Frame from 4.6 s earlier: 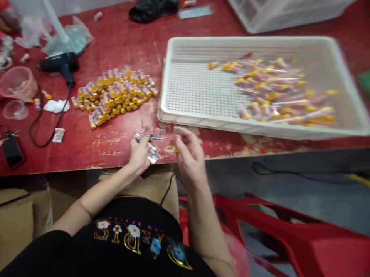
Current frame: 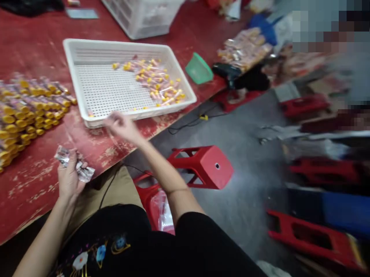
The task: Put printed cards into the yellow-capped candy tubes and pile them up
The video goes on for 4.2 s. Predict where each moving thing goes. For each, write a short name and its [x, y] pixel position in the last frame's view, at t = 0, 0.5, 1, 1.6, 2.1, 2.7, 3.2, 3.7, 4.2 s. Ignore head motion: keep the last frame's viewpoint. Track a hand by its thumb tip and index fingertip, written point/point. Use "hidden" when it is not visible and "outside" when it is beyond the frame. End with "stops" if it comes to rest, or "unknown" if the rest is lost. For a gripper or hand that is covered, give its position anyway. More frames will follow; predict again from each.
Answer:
bunch of printed cards: [77, 165] [90, 171] [86, 177] [92, 175] [98, 165] [106, 164] [112, 168] [106, 177] [108, 182]
yellow-capped candy tube: [109, 122] [102, 155] [107, 170] [113, 170] [118, 160] [124, 158] [147, 165] [128, 169] [124, 173]
left hand: [79, 146]/[80, 149] [89, 155]/[86, 161] [82, 155]/[84, 164] [94, 155]/[94, 158] [106, 150]/[100, 150] [107, 147]/[104, 152] [104, 148]/[107, 157] [104, 154]/[106, 162] [111, 162]/[113, 159]
right hand: [98, 127]/[102, 126] [92, 155]/[97, 155] [106, 172]/[107, 157] [112, 175]/[104, 162] [106, 168]/[111, 158] [117, 158]/[120, 161] [141, 168]/[145, 160] [136, 175]/[136, 164] [134, 181]/[135, 174]

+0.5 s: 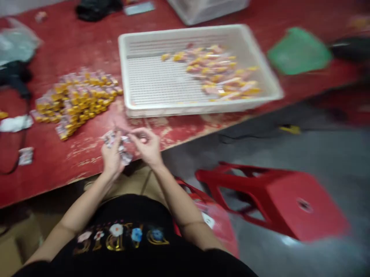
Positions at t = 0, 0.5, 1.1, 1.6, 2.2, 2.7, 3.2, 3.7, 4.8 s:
bunch of printed cards: [120, 148] [116, 153] [121, 152] [128, 144] [135, 146] [140, 152] [133, 159] [134, 163] [108, 159]
yellow-capped candy tube: [133, 136] [135, 150] [141, 151] [147, 143] [154, 141] [178, 154] [156, 153] [151, 157] [102, 126]
left hand: [122, 133]/[118, 139] [115, 132]/[116, 142] [126, 134]/[124, 138] [137, 130]/[132, 131] [138, 129]/[135, 134] [135, 132]/[136, 140] [134, 137]/[135, 145] [140, 143]/[142, 143] [99, 139]/[104, 137]
right hand: [124, 134]/[128, 136] [134, 152]/[137, 138] [139, 156]/[134, 141] [135, 146]/[140, 140] [147, 139]/[148, 145] [171, 156]/[176, 149] [163, 161]/[166, 148] [160, 167]/[163, 158] [107, 128]/[109, 126]

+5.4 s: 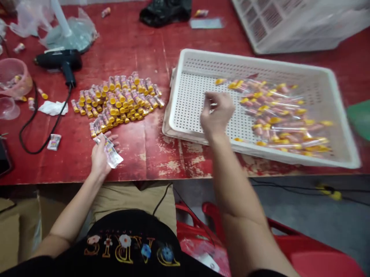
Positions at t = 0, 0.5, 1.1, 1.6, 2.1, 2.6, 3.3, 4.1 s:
bunch of printed cards: [110, 152] [149, 158] [151, 172] [144, 173] [148, 183] [149, 186] [146, 186] [118, 161]
yellow-capped candy tube: hidden [243, 102] [175, 168] [168, 172] [176, 183] [172, 182] [157, 171] [123, 145]
left hand: [106, 131]/[111, 132] [158, 141]/[151, 142] [160, 156]/[153, 158] [153, 154]/[147, 158] [159, 161]/[154, 168] [165, 170]/[159, 172] [162, 178]/[155, 176] [122, 144]/[123, 144]
right hand: [204, 100]/[202, 98] [225, 105]/[230, 111] [163, 160]/[160, 159] [170, 165]/[166, 158] [172, 184]/[177, 176] [179, 198]/[183, 188] [162, 182]/[166, 174] [131, 151]/[127, 145]

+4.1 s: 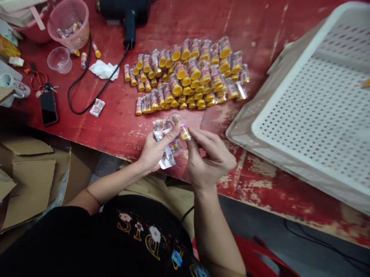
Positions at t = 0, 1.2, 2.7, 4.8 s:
bunch of printed cards: [165, 146] [204, 154] [200, 191] [207, 157]
yellow-capped candy tube: hidden outside [249, 199] hidden
left hand: [183, 127]/[178, 128] [218, 129]/[213, 138] [242, 177]/[214, 175] [242, 144]/[209, 144]
right hand: [188, 139]/[190, 130] [328, 147]/[317, 151] [246, 217]/[268, 212] outside/[366, 140]

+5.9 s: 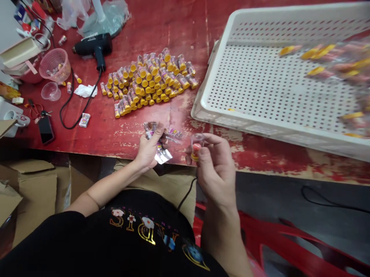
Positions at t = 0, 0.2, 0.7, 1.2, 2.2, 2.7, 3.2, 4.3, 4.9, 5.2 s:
bunch of printed cards: [159, 145] [159, 145] [160, 144] [158, 142] [147, 135] [171, 143] [183, 155] [175, 153] [160, 141] [150, 142]
yellow-capped candy tube: [197, 148] [195, 150] [183, 145] [175, 137] hidden hidden hidden hidden hidden hidden
yellow-capped candy tube: hidden [232, 109] [232, 109] [232, 109] [237, 109] [191, 136] [217, 149] [194, 150] [180, 120] [167, 72]
left hand: [167, 120]/[160, 134] [168, 120]/[162, 133] [176, 129]/[171, 134] [179, 133]/[171, 129] [152, 113]/[154, 120] [178, 121]/[177, 126] [204, 134]/[188, 140] [198, 146]/[185, 148] [164, 117]/[169, 124] [149, 122]/[156, 124]
right hand: [199, 147]/[197, 138] [191, 153]/[196, 144] [192, 161]/[192, 139] [182, 147]/[187, 139] [227, 98]/[233, 98] [174, 131]/[179, 133] [222, 147]/[216, 143] [198, 162]/[203, 152] [182, 124]/[186, 120] [168, 66]/[170, 64]

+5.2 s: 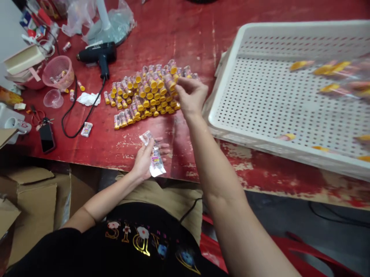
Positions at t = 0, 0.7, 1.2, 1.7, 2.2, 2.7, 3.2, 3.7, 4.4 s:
bunch of printed cards: [154, 157] [187, 172] [191, 177] [217, 198] [187, 188] [184, 201] [169, 180] [144, 139] [163, 153]
yellow-capped candy tube: [287, 137] [249, 160] [219, 179] [247, 215] [226, 195] [211, 193] [181, 159] [145, 107] [140, 103]
left hand: [153, 136]/[160, 138] [204, 156]/[192, 158] [209, 160]/[196, 158] [247, 187]/[217, 183] [205, 163]/[194, 170] [208, 178]/[199, 176] [185, 156]/[178, 146] [137, 112]/[139, 111] [172, 138]/[172, 135]
right hand: [173, 79]/[175, 77] [294, 95]/[294, 113] [211, 169]/[204, 170] [239, 208]/[237, 190] [222, 200]/[235, 192] [209, 205]/[230, 198] [187, 167]/[192, 165] [153, 110]/[153, 109] [168, 151]/[172, 152]

